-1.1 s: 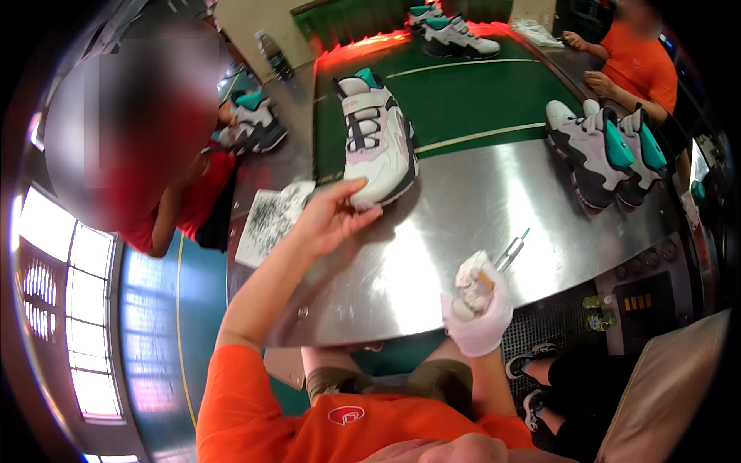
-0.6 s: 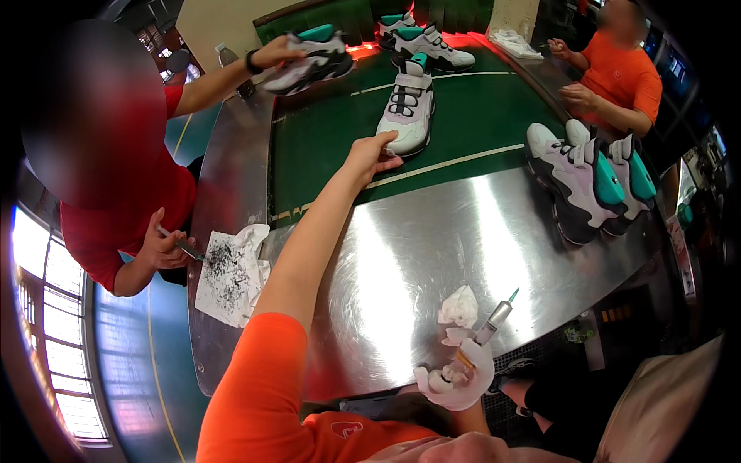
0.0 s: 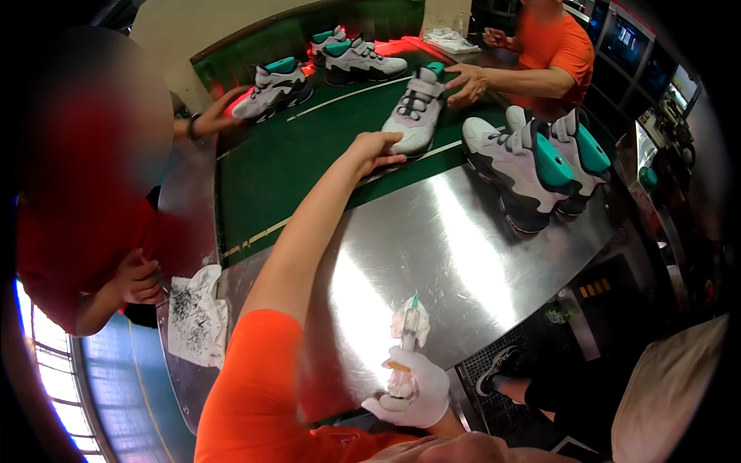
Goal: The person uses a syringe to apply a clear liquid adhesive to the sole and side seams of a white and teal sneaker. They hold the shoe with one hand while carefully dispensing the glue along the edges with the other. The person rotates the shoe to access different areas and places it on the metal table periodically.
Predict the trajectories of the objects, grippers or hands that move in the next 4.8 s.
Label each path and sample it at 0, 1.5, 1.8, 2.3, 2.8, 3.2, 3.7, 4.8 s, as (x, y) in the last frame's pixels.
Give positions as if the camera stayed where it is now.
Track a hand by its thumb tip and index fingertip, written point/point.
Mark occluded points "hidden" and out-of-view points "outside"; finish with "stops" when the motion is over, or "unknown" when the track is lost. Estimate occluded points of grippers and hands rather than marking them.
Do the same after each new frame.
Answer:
white and teal sneaker: (515, 170) (236, 417) (234, 423) (248, 422) (246, 419) (246, 420) (254, 426) (257, 426)
glue syringe with teal tip: (410, 332) (411, 333) (419, 346) (414, 358) (316, 417) (317, 419) (343, 424) (349, 439)
left hand: (401, 131)/(399, 137) (240, 420)/(230, 377) (256, 458)/outside (249, 460)/(242, 462) (245, 460)/(236, 461) (246, 462)/(237, 461) outside outside/(254, 460)
right hand: (365, 397)/(389, 353) (400, 355)/(403, 316) (415, 384)/(417, 336) (415, 389)/(412, 353) outside/(329, 431) outside/(336, 426) outside/(367, 422) outside/(363, 457)

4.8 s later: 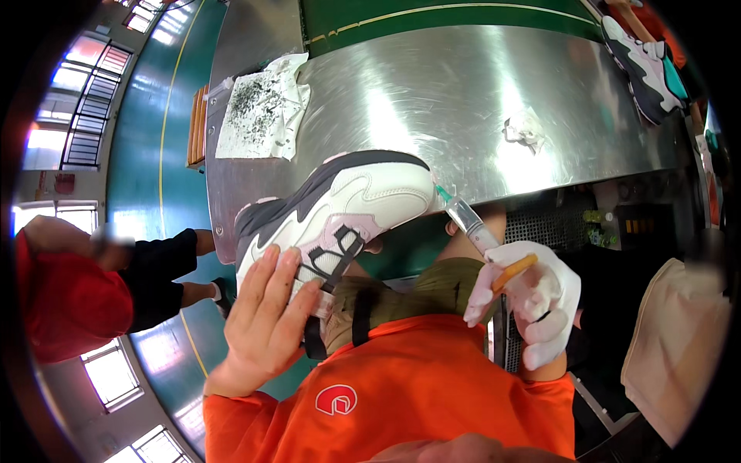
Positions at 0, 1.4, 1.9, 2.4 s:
white and teal sneaker: (330, 220) (332, 162) (307, 185) (303, 182)
glue syringe with teal tip: (474, 228) (423, 205) (453, 201) (286, 95)
left hand: (306, 296)/(309, 279) (184, 253)/(282, 133) (413, 165)/(407, 149) (211, 133)/(242, 68)
right hand: (518, 357)/(483, 262) (421, 306)/(424, 247) (478, 311)/(460, 224) (548, 329)/(337, 111)

